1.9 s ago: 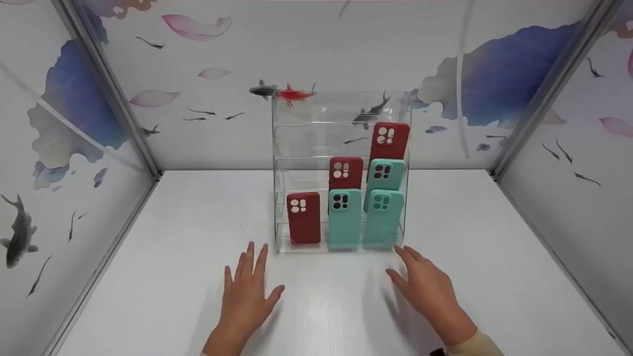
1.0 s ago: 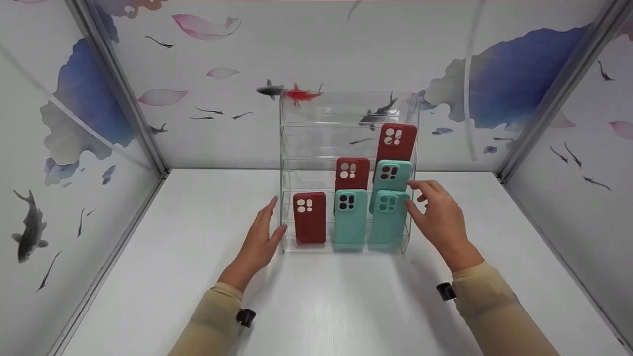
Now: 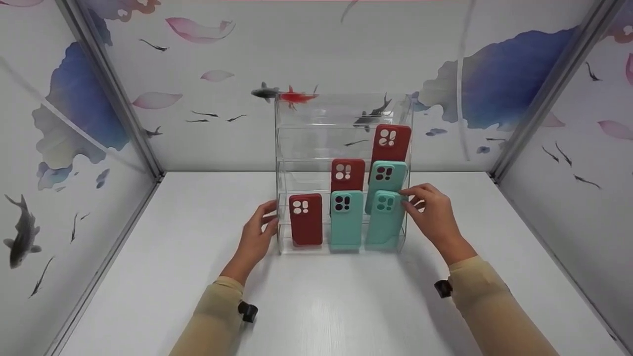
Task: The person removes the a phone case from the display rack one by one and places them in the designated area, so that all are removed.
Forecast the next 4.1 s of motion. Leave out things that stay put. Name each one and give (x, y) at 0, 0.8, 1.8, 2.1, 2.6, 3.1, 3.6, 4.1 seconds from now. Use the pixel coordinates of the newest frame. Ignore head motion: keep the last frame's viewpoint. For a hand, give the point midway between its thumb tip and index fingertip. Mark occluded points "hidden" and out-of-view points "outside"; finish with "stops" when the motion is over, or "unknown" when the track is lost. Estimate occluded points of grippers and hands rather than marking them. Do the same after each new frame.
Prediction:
teal phone case: (385, 221) (387, 211) (323, 269) (303, 291) (295, 297) (295, 306) stops
right hand: (406, 199) (404, 194) (341, 241) (320, 255) (312, 260) (312, 270) stops

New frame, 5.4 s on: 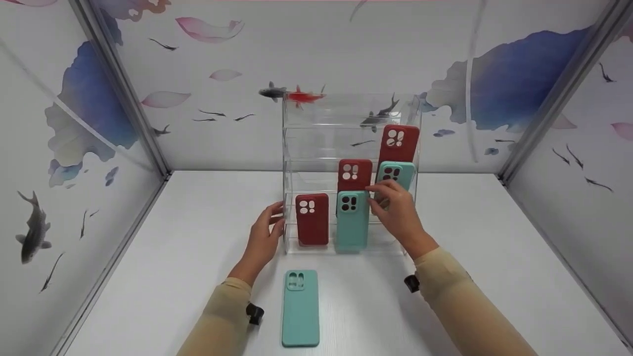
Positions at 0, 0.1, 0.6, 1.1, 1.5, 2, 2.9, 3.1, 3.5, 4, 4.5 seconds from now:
teal phone case: (352, 221) (352, 221) (353, 221) (353, 221) (351, 219) (347, 216) (340, 272) (336, 284) (337, 299) stops
right hand: (370, 197) (371, 197) (370, 199) (372, 200) (370, 202) (369, 197) (354, 239) (351, 249) (350, 263) (349, 270) (348, 270)

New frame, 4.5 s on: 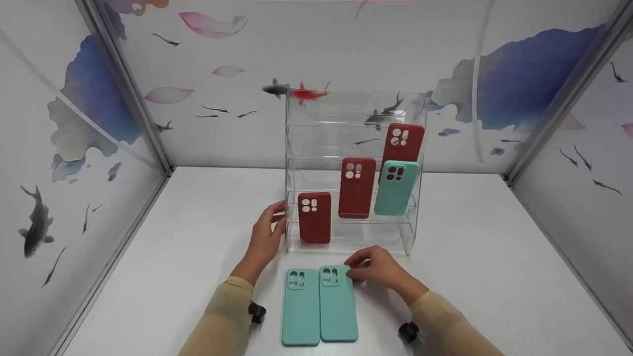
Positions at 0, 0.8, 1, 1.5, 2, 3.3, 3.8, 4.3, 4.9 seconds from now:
red phone case: (315, 218) (315, 218) (315, 218) (315, 218) (315, 218) (317, 218) (319, 217) (323, 211) (331, 212)
right hand: (350, 270) (350, 267) (349, 261) (341, 229) (335, 197) (336, 200) (338, 199) (344, 194) (353, 192)

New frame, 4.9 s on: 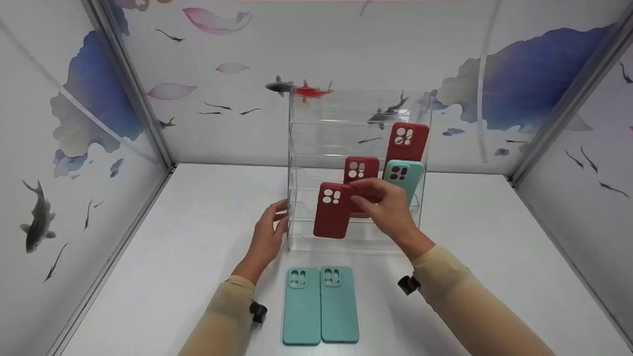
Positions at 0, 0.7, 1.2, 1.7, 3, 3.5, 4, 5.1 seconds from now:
red phone case: (333, 211) (359, 232) (375, 256) (377, 277) (376, 300) stops
right hand: (356, 191) (383, 208) (395, 228) (397, 247) (389, 266) (387, 270) (387, 272) (405, 219)

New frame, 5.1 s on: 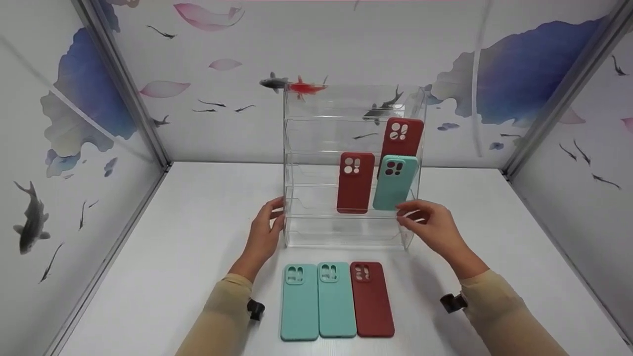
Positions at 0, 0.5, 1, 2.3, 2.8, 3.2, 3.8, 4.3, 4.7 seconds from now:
teal phone case: (395, 183) (395, 183) (395, 183) (397, 185) (405, 177) (410, 180) (413, 241) (411, 277) (408, 290)
right hand: (400, 213) (422, 173) (422, 162) (421, 170) (432, 161) (439, 163) (429, 209) (423, 243) (417, 256)

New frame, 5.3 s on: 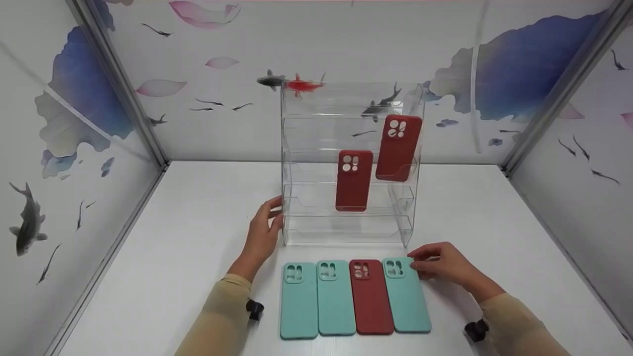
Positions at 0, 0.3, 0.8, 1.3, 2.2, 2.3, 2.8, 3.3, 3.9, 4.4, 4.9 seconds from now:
red phone case: (354, 181) (354, 181) (354, 181) (354, 181) (354, 181) (354, 181) (353, 181) (355, 181) (362, 174) (366, 185) (373, 207)
right hand: (412, 261) (412, 263) (409, 255) (386, 225) (378, 162) (378, 160) (372, 159) (377, 161) (388, 156) (392, 165) (398, 185)

